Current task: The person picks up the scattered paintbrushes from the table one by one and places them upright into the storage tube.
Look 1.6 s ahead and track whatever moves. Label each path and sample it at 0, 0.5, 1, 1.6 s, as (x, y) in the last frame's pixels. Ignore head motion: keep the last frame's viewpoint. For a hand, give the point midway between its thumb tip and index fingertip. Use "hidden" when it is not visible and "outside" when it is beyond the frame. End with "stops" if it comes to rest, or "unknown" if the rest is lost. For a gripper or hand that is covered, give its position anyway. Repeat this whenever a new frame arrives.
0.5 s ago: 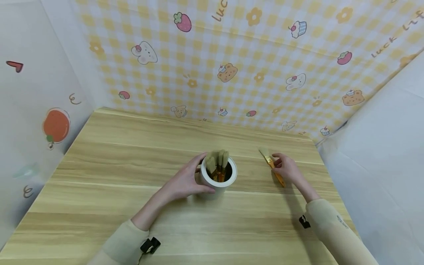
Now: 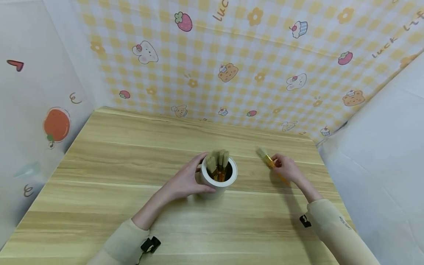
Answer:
paintbrush with orange handle: (272, 164) (263, 152) (252, 139) (233, 154)
right hand: (271, 166) (260, 153) (250, 142) (232, 158)

